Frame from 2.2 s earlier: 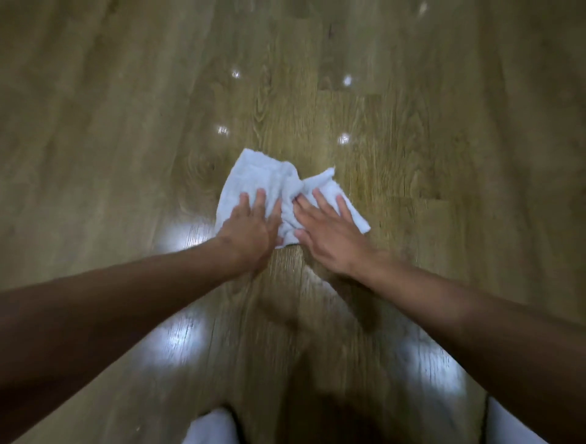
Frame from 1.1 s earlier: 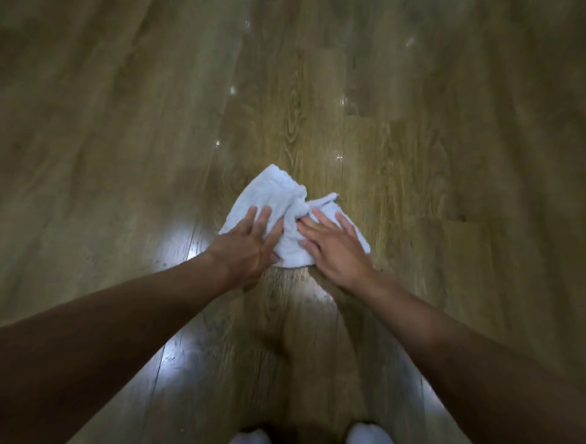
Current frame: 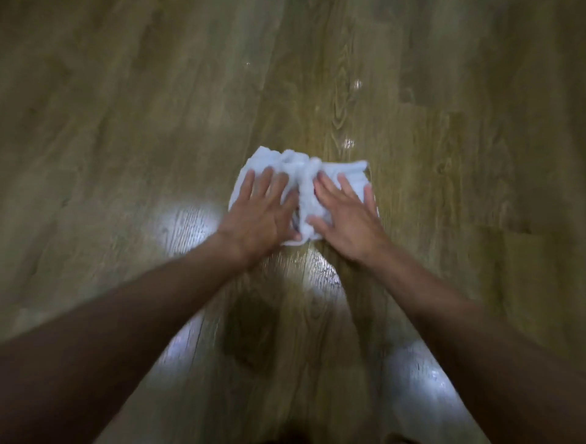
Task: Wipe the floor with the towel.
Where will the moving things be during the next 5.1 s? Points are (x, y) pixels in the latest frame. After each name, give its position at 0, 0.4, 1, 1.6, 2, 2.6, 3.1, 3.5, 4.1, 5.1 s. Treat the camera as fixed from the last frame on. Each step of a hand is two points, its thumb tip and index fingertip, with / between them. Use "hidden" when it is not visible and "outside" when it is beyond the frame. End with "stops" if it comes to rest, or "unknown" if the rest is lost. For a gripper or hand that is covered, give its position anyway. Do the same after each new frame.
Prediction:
white towel: (302, 192) (289, 220) (243, 199) (193, 192) (191, 196) (193, 196) (192, 191) (188, 194) (154, 164) (76, 143)
left hand: (295, 225)/(294, 180) (273, 254)/(267, 206) (224, 231)/(223, 192) (179, 219)/(174, 181) (173, 219)/(171, 187) (175, 218)/(173, 185) (178, 216)/(171, 176) (177, 219)/(173, 175) (134, 185)/(140, 149) (49, 164)/(50, 133)
right hand: (309, 212)/(314, 174) (292, 254)/(298, 214) (234, 240)/(245, 193) (203, 213)/(195, 180) (204, 229)/(198, 194) (212, 224)/(204, 188) (207, 224)/(208, 191) (204, 221)/(207, 184) (155, 198)/(164, 159) (82, 169)/(93, 136)

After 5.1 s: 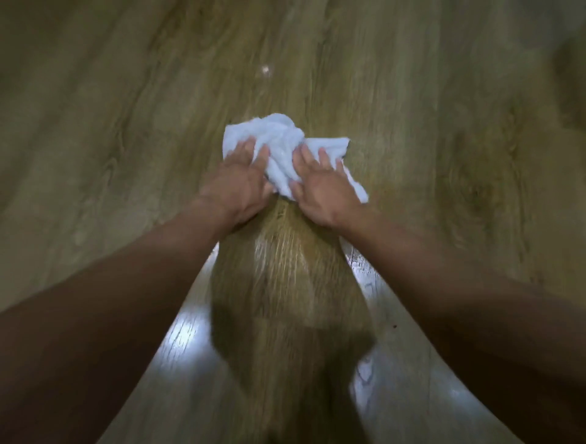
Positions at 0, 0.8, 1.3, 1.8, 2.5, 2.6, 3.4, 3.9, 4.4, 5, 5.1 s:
white towel: (287, 157) (226, 174) (190, 183) (190, 182) (157, 184) (158, 196) (97, 163) (53, 167) (11, 198) (52, 251) (77, 265)
left hand: (269, 177)/(258, 146) (211, 201)/(199, 166) (174, 217)/(162, 179) (176, 218)/(160, 179) (140, 207)/(119, 176) (143, 225)/(124, 192) (87, 192)/(52, 164) (49, 196)/(12, 166) (0, 240)/outside (46, 267)/(40, 270) (75, 284)/(68, 285)
right hand: (292, 183)/(297, 151) (238, 195)/(231, 163) (204, 199)/(197, 165) (202, 197)/(193, 168) (172, 208)/(159, 178) (179, 222)/(165, 194) (113, 178)/(114, 146) (69, 190)/(63, 153) (27, 215)/(15, 180) (64, 273)/(40, 244) (98, 291)/(71, 263)

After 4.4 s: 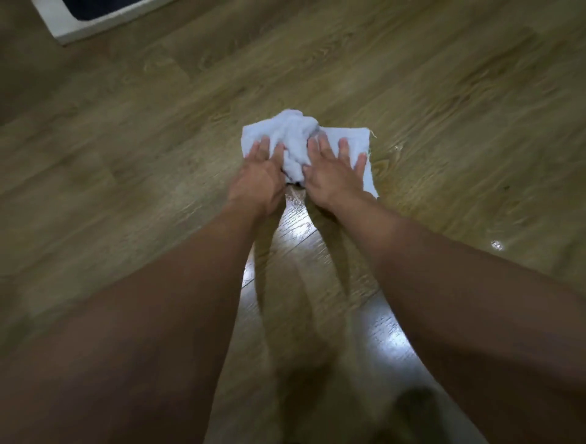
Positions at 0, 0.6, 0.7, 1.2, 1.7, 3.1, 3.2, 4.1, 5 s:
white towel: (305, 149) (311, 207) (321, 230) (356, 270) (381, 286) (487, 368) (486, 369) outside outside
left hand: (281, 175)/(276, 143) (303, 218)/(287, 211) (313, 243)/(297, 235) (348, 302)/(341, 256) (389, 327)/(376, 251) (500, 416)/(484, 329) (503, 416)/(483, 333) outside outside
right hand: (307, 168)/(313, 137) (313, 232)/(307, 197) (327, 262)/(319, 227) (368, 323)/(371, 263) (389, 351)/(409, 290) (501, 398)/(517, 358) (504, 404)/(521, 364) outside outside

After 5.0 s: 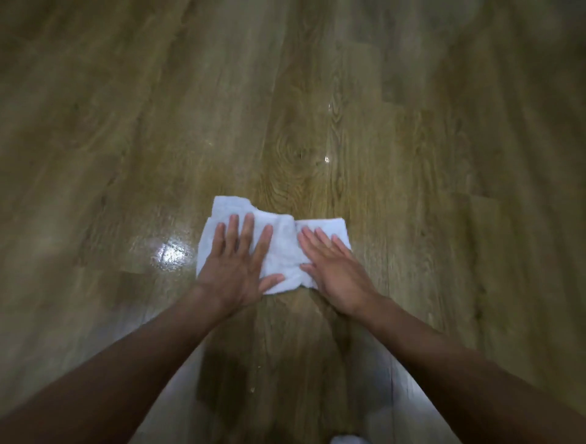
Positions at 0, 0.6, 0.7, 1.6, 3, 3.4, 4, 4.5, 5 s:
white towel: (273, 246) (332, 248) (334, 257) (380, 240) (464, 284) (479, 282) (528, 323) (561, 325) (568, 308)
left hand: (282, 271)/(263, 222) (342, 266)/(317, 221) (346, 282)/(323, 241) (390, 271)/(380, 223) (468, 319)/(467, 271) (477, 313)/(481, 272) (533, 356)/(541, 315) (562, 352)/(570, 316) (569, 334)/(574, 296)
right hand: (303, 261)/(301, 230) (361, 260)/(362, 231) (362, 280)/(363, 252) (410, 256)/(407, 228) (498, 308)/(489, 281) (507, 313)/(501, 287) (576, 372)/(568, 340) outside (583, 339)/outside

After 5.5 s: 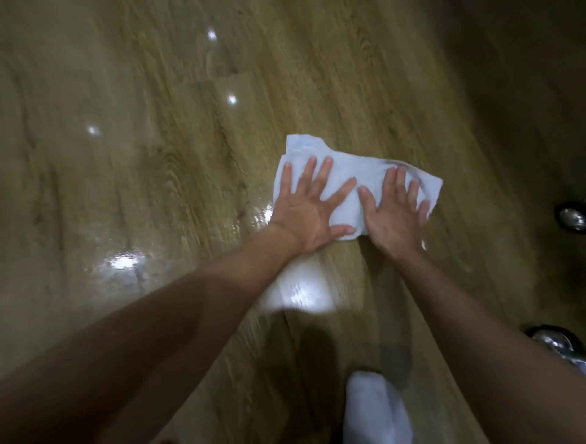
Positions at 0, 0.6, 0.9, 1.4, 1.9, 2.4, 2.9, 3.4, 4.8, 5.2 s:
white towel: (354, 190) (303, 210) (267, 237) (184, 264) (129, 278) (37, 324) outside outside outside outside
left hand: (352, 227)/(352, 177) (299, 247)/(285, 188) (265, 280)/(243, 212) (184, 319)/(148, 244) (114, 323)/(86, 275) (10, 377)/outside outside outside outside outside
right hand: (365, 189)/(393, 170) (306, 216)/(328, 185) (268, 242)/(276, 210) (178, 285)/(183, 240) (130, 296)/(123, 248) (42, 346)/(33, 289) outside outside outside outside

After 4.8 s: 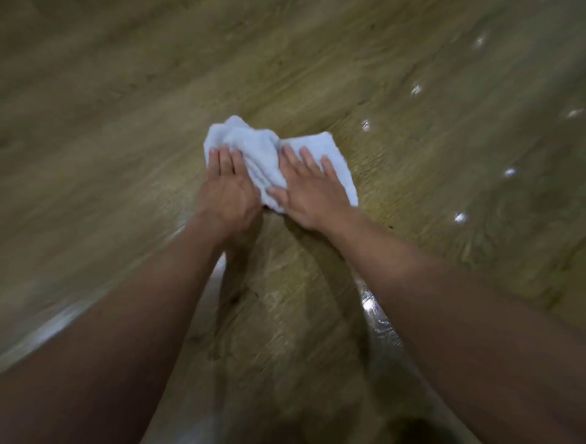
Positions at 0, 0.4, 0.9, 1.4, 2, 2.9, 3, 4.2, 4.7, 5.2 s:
white towel: (275, 167) (287, 204) (279, 216) (278, 202) (316, 255) (380, 323) (387, 311) outside outside outside
left hand: (247, 179)/(228, 147) (242, 234)/(244, 214) (250, 188)/(239, 166) (266, 222)/(265, 193) (309, 269)/(315, 226) (374, 357)/(392, 301) (382, 342)/(397, 285) outside outside outside
right hand: (273, 186)/(281, 151) (317, 250)/(316, 223) (307, 194)/(303, 179) (293, 228)/(292, 192) (319, 304)/(330, 247) (388, 380)/(400, 328) (397, 364)/(412, 318) outside outside outside

